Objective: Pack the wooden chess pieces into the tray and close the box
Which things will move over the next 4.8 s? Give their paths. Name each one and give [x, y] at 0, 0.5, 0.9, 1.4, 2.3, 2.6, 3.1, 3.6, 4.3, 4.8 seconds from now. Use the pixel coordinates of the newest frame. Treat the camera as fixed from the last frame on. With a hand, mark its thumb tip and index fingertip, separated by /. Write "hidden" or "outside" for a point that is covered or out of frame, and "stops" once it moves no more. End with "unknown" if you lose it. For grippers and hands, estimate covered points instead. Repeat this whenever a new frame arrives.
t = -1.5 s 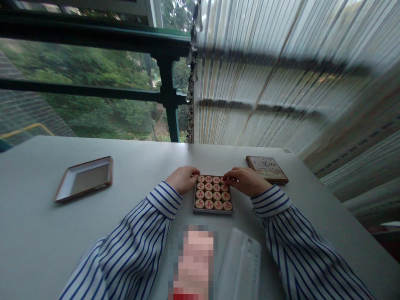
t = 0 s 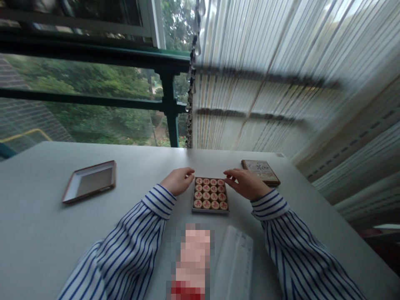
left hand: [194, 175]/[195, 172] [188, 204]/[189, 193] [190, 210]/[192, 198] [191, 210]/[195, 200] [190, 207]/[193, 199] [189, 206]/[192, 198] [186, 202]/[186, 193] [168, 196]/[169, 194] [120, 202]/[125, 196] [73, 201]/[77, 194]
right hand: [226, 179]/[223, 174] [232, 210]/[228, 193] [232, 214]/[226, 195] [231, 213]/[225, 194] [227, 210]/[222, 193] [226, 208]/[222, 192] [230, 204]/[226, 190] [223, 191]/[219, 185] [176, 184]/[174, 184] [144, 184]/[143, 187]

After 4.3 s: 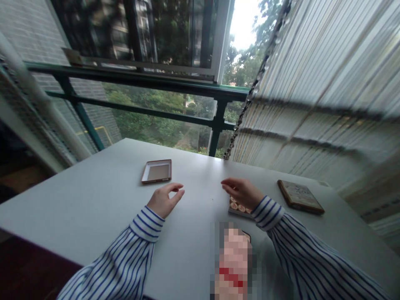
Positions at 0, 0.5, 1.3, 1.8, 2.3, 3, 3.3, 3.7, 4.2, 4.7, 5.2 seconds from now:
printed cardboard chess box lid: [157, 172] [157, 172] [157, 172] [157, 171] [157, 171] [158, 170] [159, 168] [163, 165] [174, 163] [188, 163] [203, 164]
left hand: [183, 191]/[183, 187] [153, 183]/[151, 179] [141, 179]/[140, 175] [143, 181]/[144, 176] [143, 182]/[145, 175] [142, 178]/[142, 175] [143, 177]/[142, 173] [146, 174]/[147, 170] [158, 172]/[157, 168] [171, 171]/[170, 166] [186, 172]/[184, 167]
right hand: [223, 186]/[220, 187] [198, 181]/[195, 184] [181, 176]/[182, 182] [174, 175]/[176, 182] [174, 174]/[174, 182] [175, 173]/[174, 180] [176, 171]/[175, 179] [181, 168]/[180, 176] [193, 168]/[190, 174] [206, 170]/[203, 174] [220, 173]/[217, 177]

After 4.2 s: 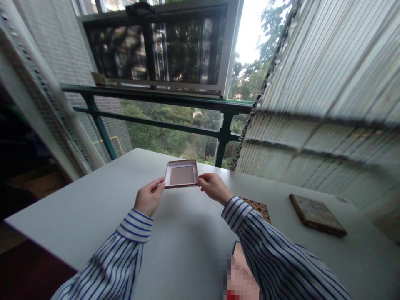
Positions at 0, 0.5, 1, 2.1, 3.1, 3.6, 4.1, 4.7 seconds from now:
printed cardboard chess box lid: [181, 173] [194, 174] [209, 176] [238, 183] [246, 187] [242, 188] [242, 190] [246, 194]
left hand: [165, 183]/[164, 178] [178, 181]/[177, 177] [193, 183]/[191, 178] [224, 187]/[221, 182] [232, 196]/[228, 186] [229, 199]/[225, 187] stops
right hand: [199, 179]/[196, 185] [212, 181]/[209, 185] [227, 185]/[224, 189] [257, 196]/[253, 194] [266, 200]/[261, 193] [263, 200]/[256, 196] [262, 208]/[258, 195] [269, 205]/[263, 193]

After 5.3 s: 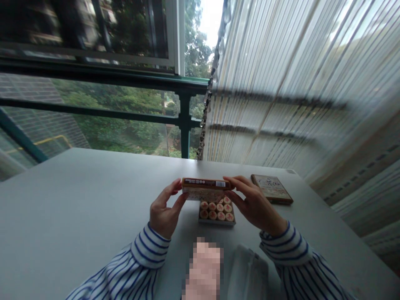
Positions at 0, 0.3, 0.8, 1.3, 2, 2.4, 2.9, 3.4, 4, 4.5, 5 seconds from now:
printed cardboard chess box lid: [206, 188] [205, 192] [205, 201] [208, 203] [210, 202] [207, 197] [203, 188] [206, 188] [207, 195] [207, 194] [200, 185]
left hand: [185, 194]/[179, 180] [185, 195]/[178, 179] [186, 197]/[184, 185] [191, 199]/[192, 189] [191, 199]/[192, 188] [187, 194]/[186, 186] [183, 190]/[180, 184] [184, 190]/[182, 187] [190, 196]/[187, 187] [189, 196]/[187, 189] [186, 193]/[181, 187]

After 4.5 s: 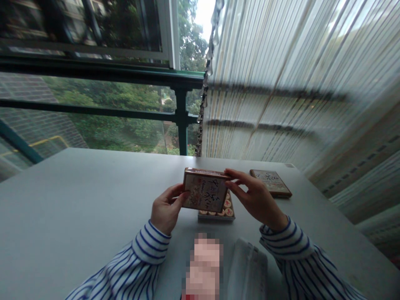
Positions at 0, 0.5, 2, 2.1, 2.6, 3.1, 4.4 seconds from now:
printed cardboard chess box lid: [206, 190] [199, 182] [210, 184] [211, 185] [210, 187] [211, 181] [213, 193]
left hand: [188, 193]/[186, 186] [185, 190]/[180, 185] [196, 179]/[195, 167] [199, 180]/[200, 169] [199, 184]/[203, 179] [199, 180]/[198, 175] [202, 180]/[201, 170]

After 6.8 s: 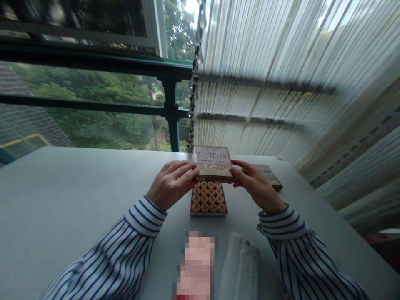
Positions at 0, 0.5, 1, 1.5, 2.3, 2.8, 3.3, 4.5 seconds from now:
printed cardboard chess box lid: [212, 163] [211, 163] [210, 163] [210, 165] [217, 164] [214, 165] [212, 168] [211, 173]
left hand: [194, 181]/[201, 171] [193, 180]/[200, 169] [192, 178]/[197, 167] [191, 177]/[196, 162] [198, 168]/[200, 155] [198, 169]/[199, 159] [197, 172]/[198, 163] [196, 174]/[198, 166]
right hand: [230, 168]/[228, 162] [235, 165]/[231, 161] [231, 179]/[228, 163] [233, 179]/[227, 166] [237, 175]/[233, 162] [233, 172]/[228, 162] [231, 173]/[225, 164] [229, 176]/[224, 168]

